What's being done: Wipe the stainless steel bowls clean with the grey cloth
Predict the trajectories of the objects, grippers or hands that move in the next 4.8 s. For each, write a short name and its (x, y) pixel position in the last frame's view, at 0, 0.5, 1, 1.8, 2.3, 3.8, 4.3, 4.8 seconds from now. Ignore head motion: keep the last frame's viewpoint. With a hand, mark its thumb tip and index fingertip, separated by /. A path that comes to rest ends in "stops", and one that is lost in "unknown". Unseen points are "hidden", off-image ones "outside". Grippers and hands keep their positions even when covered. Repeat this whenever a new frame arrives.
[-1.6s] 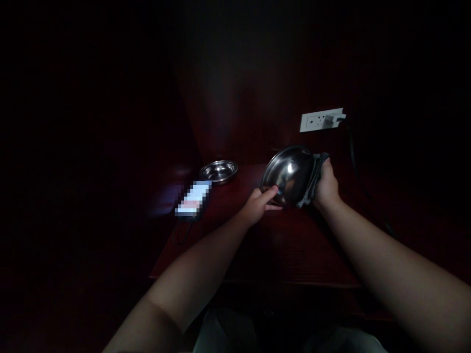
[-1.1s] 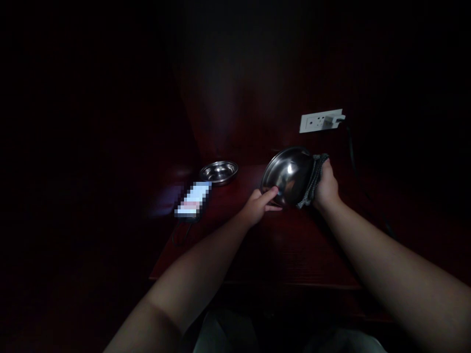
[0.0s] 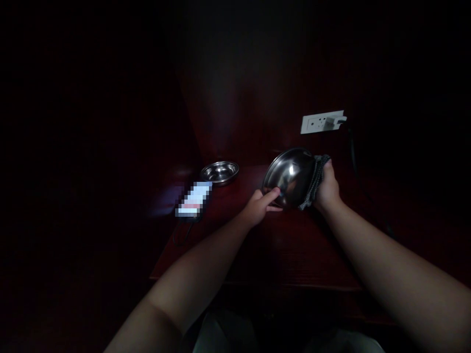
stainless steel bowl: (291, 178) (290, 178) (291, 176) (283, 176) (282, 176) (280, 176) (285, 177) (285, 177)
grey cloth: (316, 181) (315, 182) (317, 180) (303, 182) (304, 181) (301, 181) (306, 181) (307, 181)
left hand: (280, 189)/(283, 193) (279, 188)/(284, 194) (278, 185)/(278, 188) (282, 194)/(267, 181) (280, 192)/(267, 179) (277, 187)/(265, 179) (279, 187)/(270, 180) (257, 176)/(273, 180)
right hand: (329, 160)/(311, 161) (329, 160)/(310, 163) (334, 160)/(315, 162) (312, 165)/(306, 168) (311, 163)/(307, 169) (308, 164)/(304, 171) (315, 162)/(310, 169) (321, 161)/(309, 168)

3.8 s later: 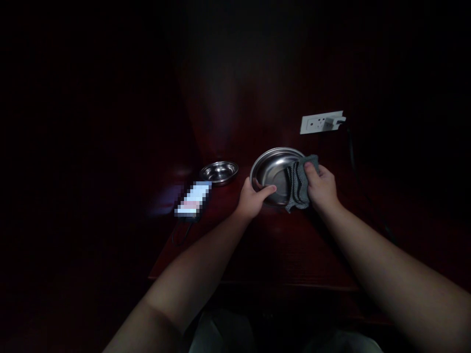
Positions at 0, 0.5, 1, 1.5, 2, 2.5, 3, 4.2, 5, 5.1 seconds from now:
stainless steel bowl: (279, 176) (283, 177) (284, 177) (280, 171) (281, 170) (287, 170) (291, 175) (290, 173) (284, 180) (283, 179)
grey cloth: (300, 181) (304, 181) (306, 181) (299, 180) (300, 180) (309, 178) (314, 179) (312, 178) (306, 181) (306, 180)
left hand: (275, 187)/(263, 179) (277, 187)/(268, 180) (256, 176)/(271, 180) (253, 175)/(273, 176) (260, 177)/(274, 178) (273, 182)/(276, 185) (279, 189)/(281, 189) (283, 199)/(276, 185) (257, 176)/(270, 177) (257, 177)/(271, 178)
right hand: (307, 164)/(303, 171) (314, 162)/(308, 169) (319, 161)/(308, 168) (312, 164)/(303, 166) (313, 164)/(303, 163) (323, 162)/(308, 162) (323, 164)/(313, 167) (322, 162)/(314, 166) (313, 167)/(310, 166) (317, 165)/(310, 167)

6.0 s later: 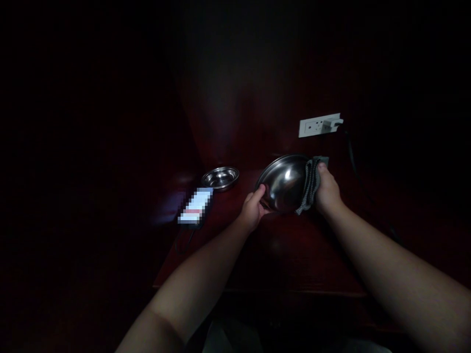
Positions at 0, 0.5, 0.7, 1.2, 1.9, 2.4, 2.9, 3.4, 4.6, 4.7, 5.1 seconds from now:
grey cloth: (311, 182) (313, 183) (313, 183) (312, 182) (305, 185) (301, 185) (304, 183) (308, 182) stops
right hand: (322, 163)/(307, 169) (326, 163)/(311, 171) (326, 163)/(312, 171) (325, 164)/(312, 173) (315, 171)/(307, 169) (292, 184)/(304, 163) (295, 180)/(306, 165) (307, 173)/(309, 165) (312, 171)/(308, 169) stops

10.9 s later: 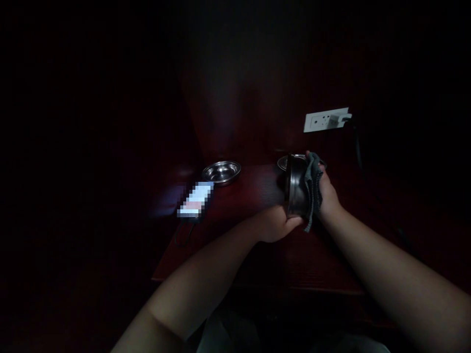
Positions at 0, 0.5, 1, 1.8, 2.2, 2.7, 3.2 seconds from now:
stainless steel bowl: (297, 187) (292, 184) (273, 179) (294, 175) (290, 174) (283, 173) (280, 169)
grey cloth: (313, 187) (302, 189) (289, 191) (303, 183) (310, 183) (314, 182) (300, 188)
left hand: (305, 220)/(312, 227) (308, 216)/(321, 211) (283, 194)/(298, 190) (301, 204)/(301, 213) (274, 183)/(293, 192) (258, 176)/(284, 174) (286, 187)/(302, 189)

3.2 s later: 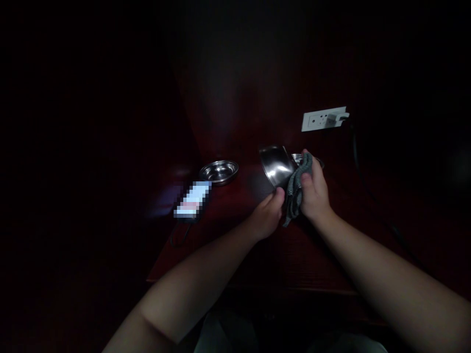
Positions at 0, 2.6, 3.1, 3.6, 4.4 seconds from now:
stainless steel bowl: (277, 169) (287, 178) (278, 188) stops
grey cloth: (296, 187) hidden (306, 205) (310, 192) (311, 186)
left hand: (282, 187)/(298, 189) (265, 188)/(272, 200) (274, 198)/(268, 198) (280, 204)/(275, 201) (281, 209)/(279, 205)

